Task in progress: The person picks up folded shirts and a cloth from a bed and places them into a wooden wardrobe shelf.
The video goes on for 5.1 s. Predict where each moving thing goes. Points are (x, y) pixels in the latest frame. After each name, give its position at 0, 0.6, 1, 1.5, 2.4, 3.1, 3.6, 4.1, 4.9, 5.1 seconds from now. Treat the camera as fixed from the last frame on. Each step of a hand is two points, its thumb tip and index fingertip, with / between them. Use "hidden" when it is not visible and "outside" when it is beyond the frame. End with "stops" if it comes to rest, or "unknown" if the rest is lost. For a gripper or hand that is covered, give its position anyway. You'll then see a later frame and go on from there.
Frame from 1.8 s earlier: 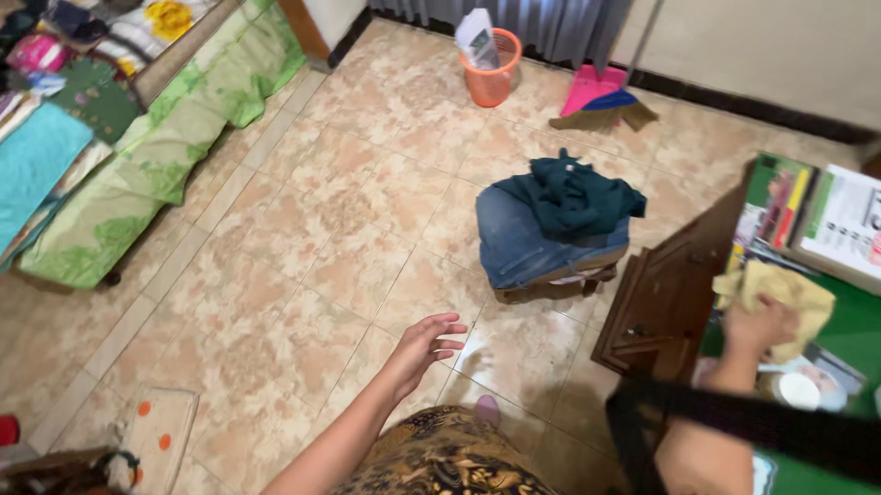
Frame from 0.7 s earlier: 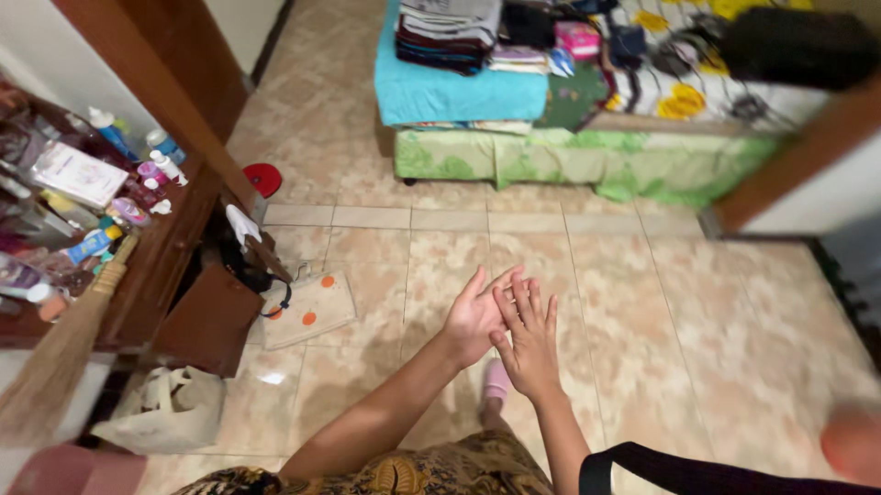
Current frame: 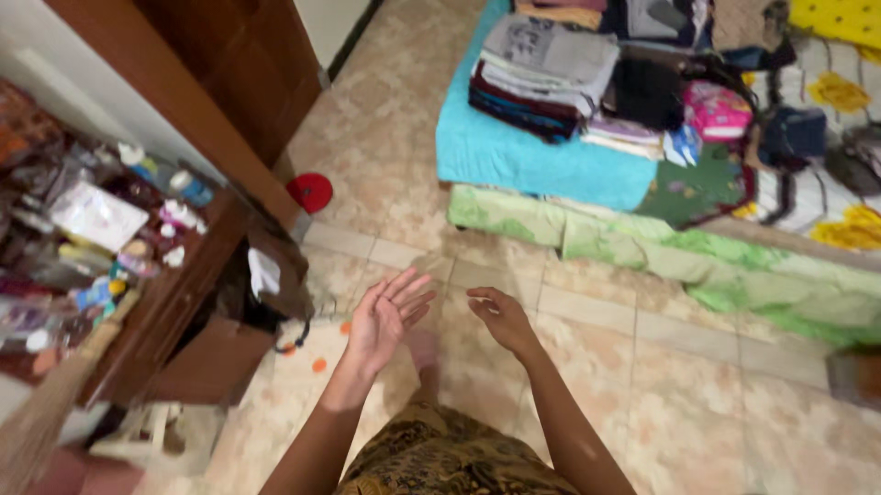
grey T-shirt with SPACE print: (551, 58) (551, 58) (551, 58) (556, 59) (558, 59) (555, 52) (552, 81) (556, 88) (562, 73) (546, 57)
folded mint green shirt: hidden hidden hidden hidden (493, 61) (493, 61) (493, 57) (494, 53) (520, 24) (502, 0)
left hand: (384, 280)/(418, 268) (433, 63)/(445, 71) (473, 20)/(477, 23) outside (501, 7)/(502, 10) outside/(510, 5) (511, 18)/(508, 23) (529, 7)/(531, 13) outside outside
right hand: (474, 304)/(472, 295) (486, 104)/(484, 107) (494, 20)/(496, 21) outside outside outside (494, 12)/(495, 24) (516, 23)/(513, 37) (533, 2)/(552, 23) outside

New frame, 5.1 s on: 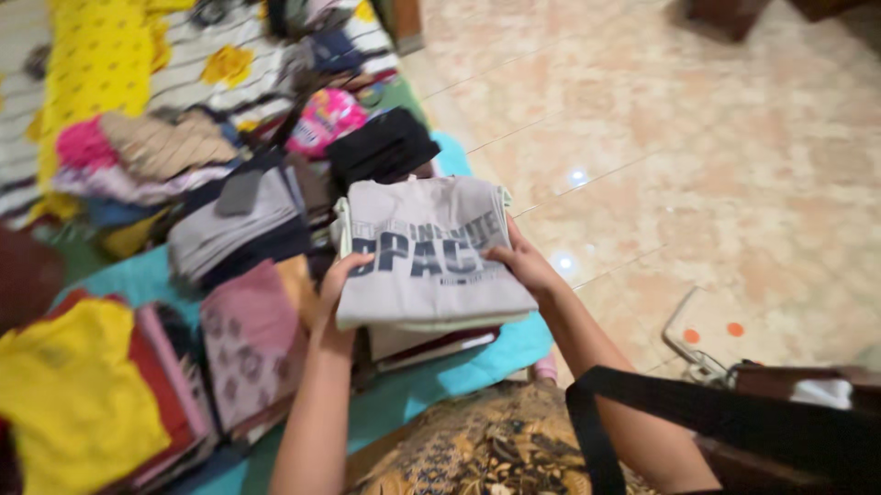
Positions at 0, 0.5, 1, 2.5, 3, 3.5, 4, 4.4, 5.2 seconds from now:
grey T-shirt with SPACE print: (429, 250) (743, 190) outside outside outside outside outside outside outside
folded mint green shirt: (440, 325) (865, 136) outside outside outside outside outside outside outside
left hand: (365, 258)/(375, 255) (648, 181)/(664, 185) outside outside outside outside outside outside outside
right hand: (487, 255)/(493, 207) (828, 218)/(860, 155) outside outside outside outside outside outside outside

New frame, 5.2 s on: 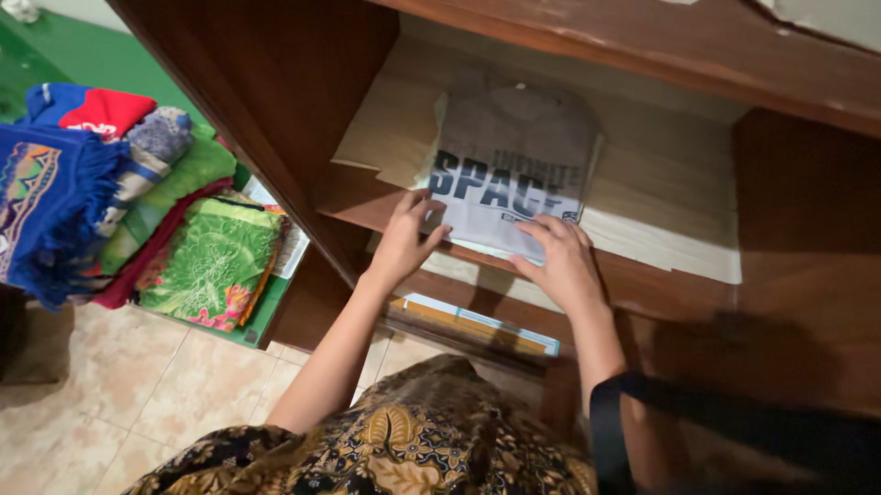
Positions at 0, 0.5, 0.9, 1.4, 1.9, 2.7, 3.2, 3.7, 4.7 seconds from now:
grey T-shirt with SPACE print: (509, 165) (491, 175) (501, 167) (387, 167) (376, 241) (341, 404) (409, 246) (387, 256) (387, 256)
left hand: (447, 228)/(440, 204) (429, 226)/(431, 211) (422, 202)/(422, 192) (390, 131)/(449, 133) (428, 189)/(435, 186) (360, 344)/(371, 337) (381, 239)/(390, 237) (386, 266)/(386, 260) (409, 260)/(426, 258)
right hand: (512, 260)/(520, 225) (505, 249)/(515, 215) (527, 214)/(525, 202) (486, 229)/(489, 207) (559, 218)/(537, 211) (464, 360)/(466, 327) (466, 245)/(471, 240) (444, 288)/(450, 272) (477, 345)/(477, 335)

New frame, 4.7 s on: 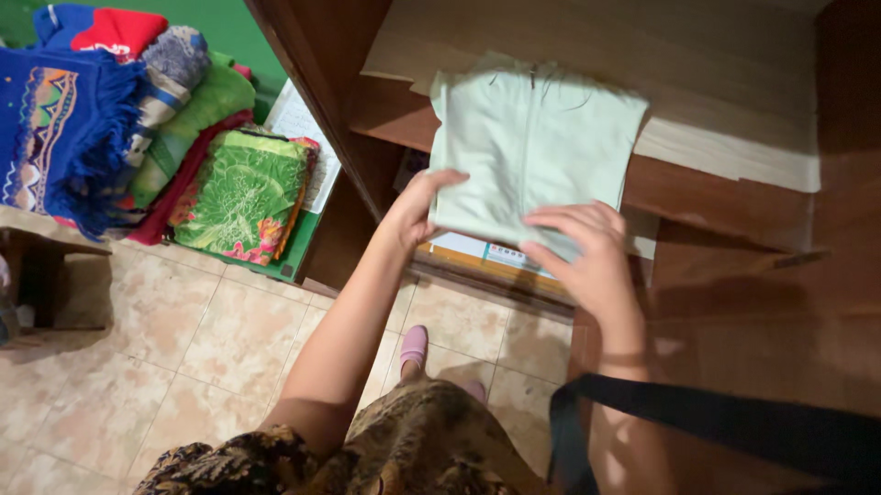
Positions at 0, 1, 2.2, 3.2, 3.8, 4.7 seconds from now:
folded mint green shirt: (534, 158) (461, 314) (449, 195) hidden hidden hidden
left hand: (458, 162)/(474, 165) (405, 293)/(411, 278) (407, 215)/(407, 205) outside outside outside
right hand: (537, 247)/(538, 236) (503, 319)/(504, 309) (476, 220)/(482, 201) outside outside outside

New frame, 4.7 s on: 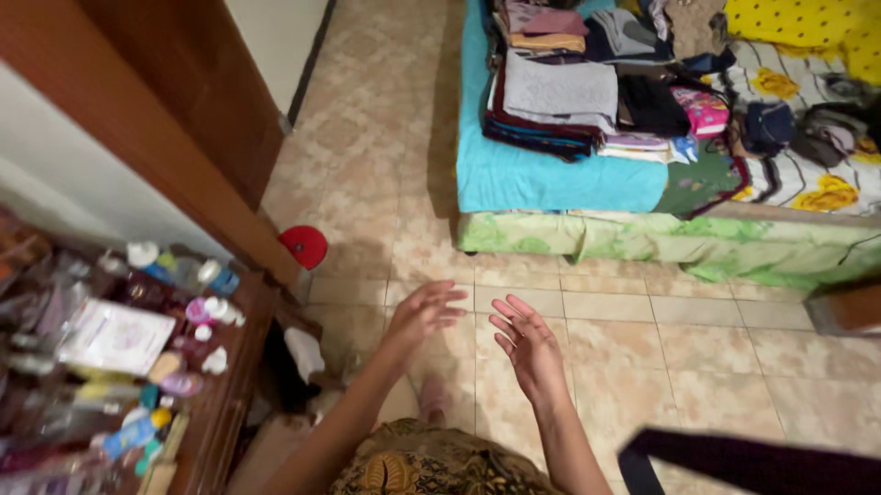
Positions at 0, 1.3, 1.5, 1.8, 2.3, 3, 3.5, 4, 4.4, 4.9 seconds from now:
white patterned cloth bundle: (560, 91) (559, 65) (562, 67) (561, 62) (569, 59) (558, 55) (559, 68) (562, 63) (561, 55) (564, 55)
left hand: (441, 300)/(451, 286) outside/(489, 9) (499, 25)/(503, 35) (523, 46)/(518, 56) (540, 39)/(540, 45) (526, 41)/(537, 41) (525, 52)/(520, 58) (532, 43)/(524, 54) (545, 29)/(536, 53) (559, 36)/(568, 45)
right hand: (517, 319)/(509, 299) (526, 81)/(520, 91) (528, 82)/(523, 93) (528, 75)/(521, 89) (545, 53)/(565, 65) (532, 53)/(550, 65) (527, 61)/(515, 88) (540, 57)/(533, 74) (555, 48)/(549, 63) (557, 43)/(574, 66)

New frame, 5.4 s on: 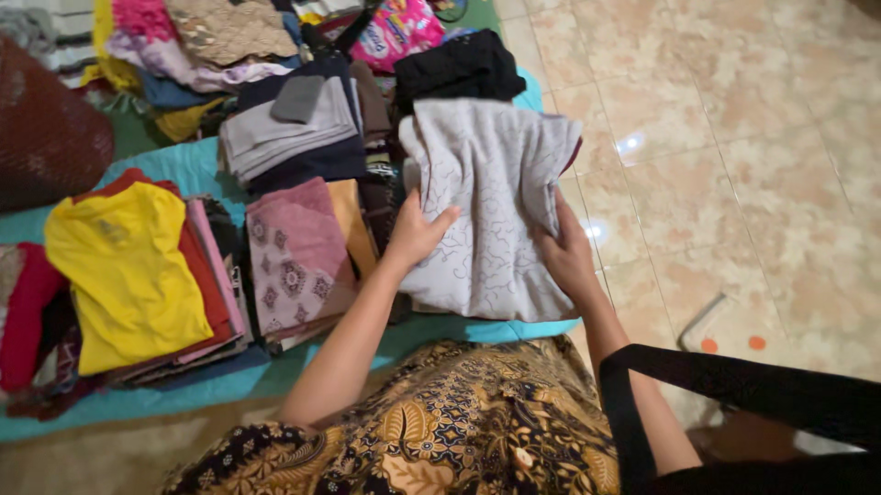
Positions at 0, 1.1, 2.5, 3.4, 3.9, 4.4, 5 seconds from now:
white patterned cloth bundle: (489, 209) outside outside outside outside outside outside
left hand: (456, 210)/(443, 185) outside outside outside outside outside outside
right hand: (536, 232)/(551, 186) outside outside outside outside outside outside

